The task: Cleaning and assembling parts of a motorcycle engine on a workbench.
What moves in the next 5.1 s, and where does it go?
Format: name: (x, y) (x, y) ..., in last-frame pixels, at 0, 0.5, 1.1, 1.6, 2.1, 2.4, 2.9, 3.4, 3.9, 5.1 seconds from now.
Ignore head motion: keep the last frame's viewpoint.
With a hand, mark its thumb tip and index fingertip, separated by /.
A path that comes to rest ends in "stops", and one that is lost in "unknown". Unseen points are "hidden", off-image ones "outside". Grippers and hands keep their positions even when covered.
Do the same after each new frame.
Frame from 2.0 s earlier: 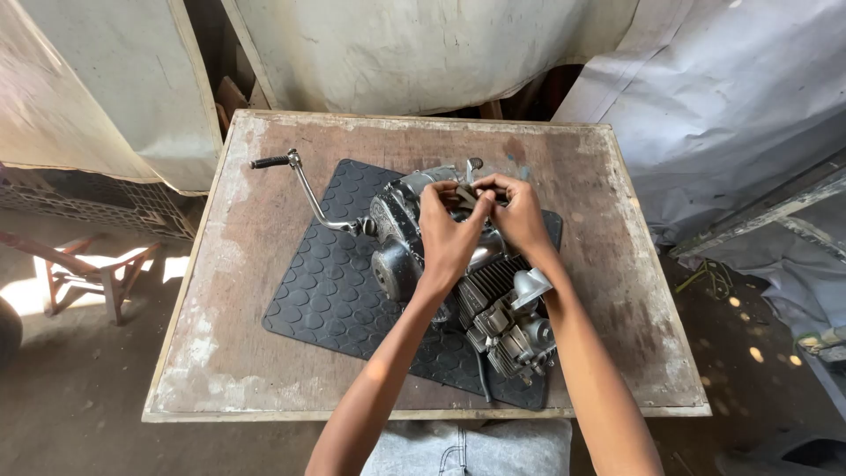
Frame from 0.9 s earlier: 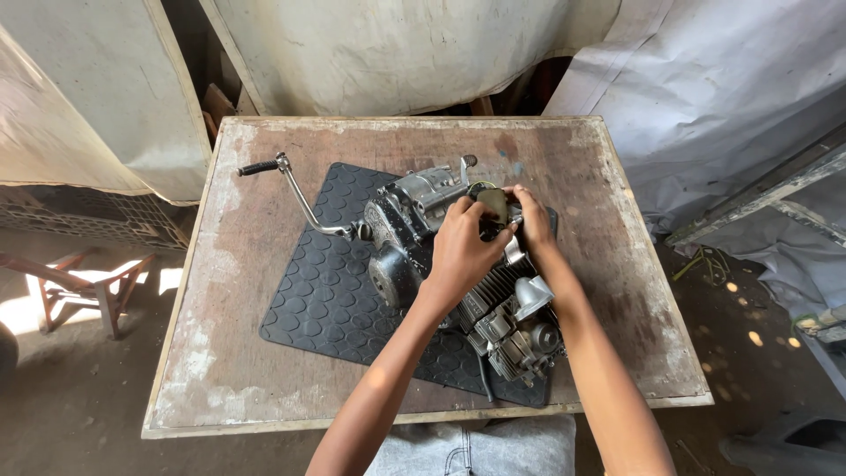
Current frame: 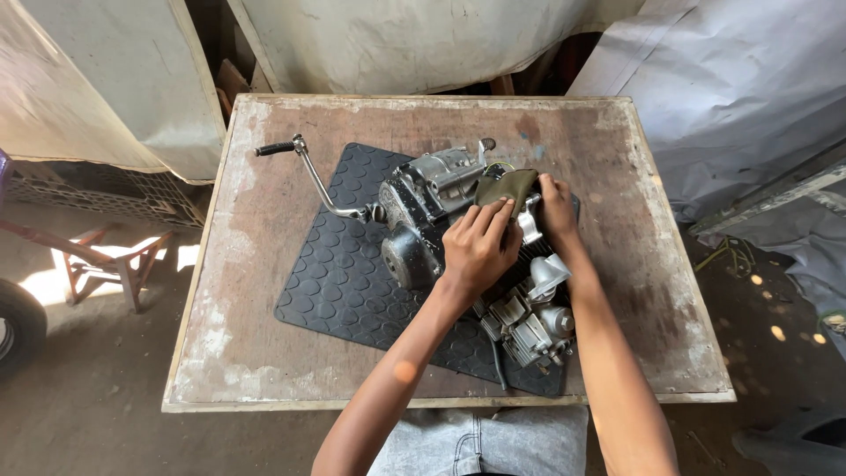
olive-green folded cleaning cloth: (506, 192) (511, 190) (514, 195) (490, 248) (553, 273) (507, 244) (527, 257) (518, 266) (524, 263) (503, 285)
left hand: (510, 216)/(514, 201) (512, 220)/(518, 205) (512, 222)/(521, 207) (529, 286)/(495, 266) (536, 310)/(531, 297) (512, 268)/(498, 269) (528, 282)/(494, 260) (549, 295)/(515, 270) (532, 308)/(503, 268) (518, 281)/(502, 258)
right hand: (539, 176)/(529, 191) (546, 168)/(542, 185) (530, 198)/(540, 180) (556, 202)/(530, 211) (568, 205)/(536, 218) (560, 204)/(532, 214) (562, 209)/(532, 219) (564, 208)/(533, 220) (562, 209)/(532, 219) (554, 196)/(536, 214)

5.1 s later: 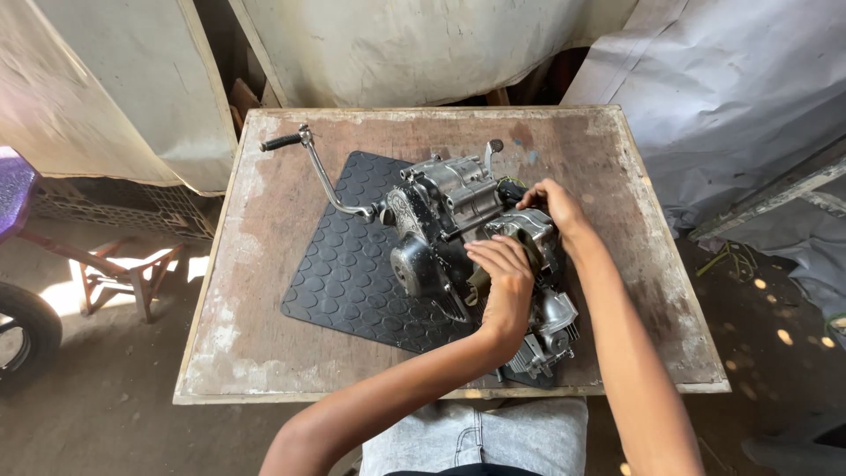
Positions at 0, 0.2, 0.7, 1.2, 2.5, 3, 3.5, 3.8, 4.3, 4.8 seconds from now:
olive-green folded cleaning cloth: (492, 266) (485, 272) (484, 266) (416, 189) (456, 168) (443, 183) (452, 172) (454, 168) (466, 159) (463, 160)
left hand: (505, 262)/(490, 240) (508, 277)/(514, 240) (476, 278)/(482, 247) (433, 214)/(394, 164) (494, 182)/(457, 144) (495, 200)/(470, 151) (476, 171)/(465, 144) (468, 179)/(463, 150) (489, 159)/(471, 150) (479, 166)/(481, 153)
right hand: (540, 186)/(524, 205) (512, 193)/(509, 207) (513, 195)/(510, 207) (508, 191)/(507, 210) (517, 195)/(513, 210) stops

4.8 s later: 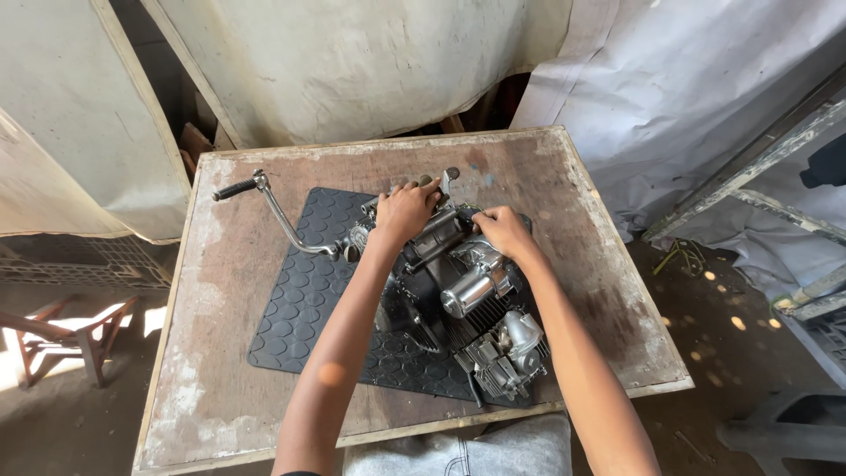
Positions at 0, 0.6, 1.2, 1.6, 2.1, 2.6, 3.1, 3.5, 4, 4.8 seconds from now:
olive-green folded cleaning cloth: (422, 189) (402, 199) (422, 184) (413, 194) (397, 204) (427, 182) (422, 191) (395, 210) (421, 189) (396, 213)
left hand: (437, 194)/(438, 181) (417, 207)/(399, 193) (441, 182)/(415, 186) (428, 202)/(413, 178) (408, 215)/(393, 193) (441, 180)/(423, 178) (431, 195)/(427, 174) (403, 226)/(397, 195) (434, 185)/(428, 171) (442, 254)/(426, 201)

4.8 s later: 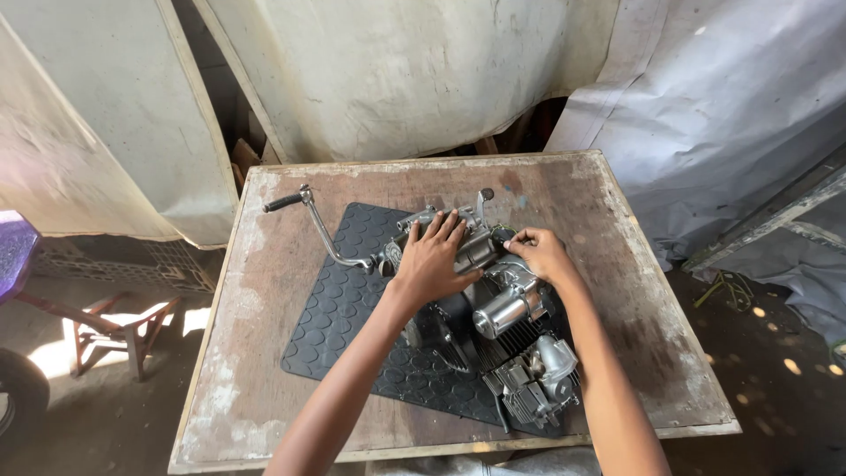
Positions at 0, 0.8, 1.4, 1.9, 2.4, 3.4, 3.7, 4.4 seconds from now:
olive-green folded cleaning cloth: (434, 231) (464, 213) (463, 229) (455, 229) (455, 206) (457, 233) (459, 232) (441, 235)
left hand: (478, 275)/(463, 222) (504, 246)/(488, 193) (489, 258)/(484, 217) (485, 255)/(463, 209) (468, 195)/(447, 200) (442, 256)/(450, 219) (453, 245)/(447, 230) (415, 242)/(410, 231)

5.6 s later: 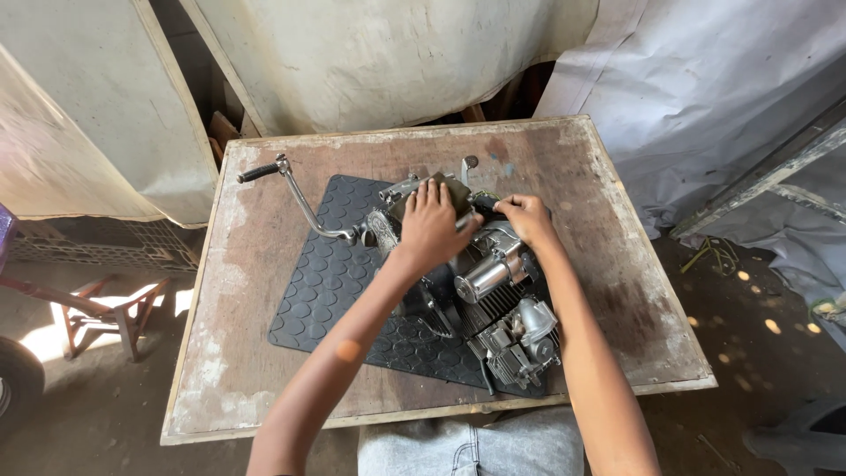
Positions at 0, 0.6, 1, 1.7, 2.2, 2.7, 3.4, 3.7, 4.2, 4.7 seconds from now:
olive-green folded cleaning cloth: (440, 197) (437, 185) (428, 193) (436, 182) (422, 191) (451, 175) (443, 184) stops
left hand: (476, 222)/(442, 187) (469, 212)/(444, 169) (459, 233)/(434, 183) (477, 223)/(465, 166) (455, 238)/(446, 194) (482, 205)/(465, 159) (473, 224)/(470, 181) (471, 229)/(465, 188) (466, 231)/(467, 178) (459, 229)/(464, 181)

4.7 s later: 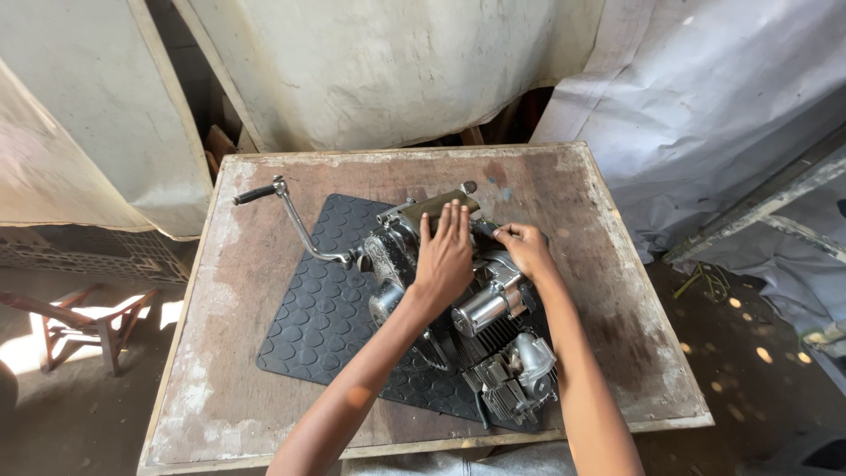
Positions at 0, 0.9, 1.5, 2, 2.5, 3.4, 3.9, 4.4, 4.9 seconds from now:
left hand: (457, 256)/(462, 208) (465, 249)/(457, 206) (456, 212)/(463, 203) (446, 231)/(456, 219) (440, 231)/(450, 216) (443, 228)/(453, 220) (448, 238)/(448, 222) (454, 229)/(466, 216) (446, 228)/(459, 219)

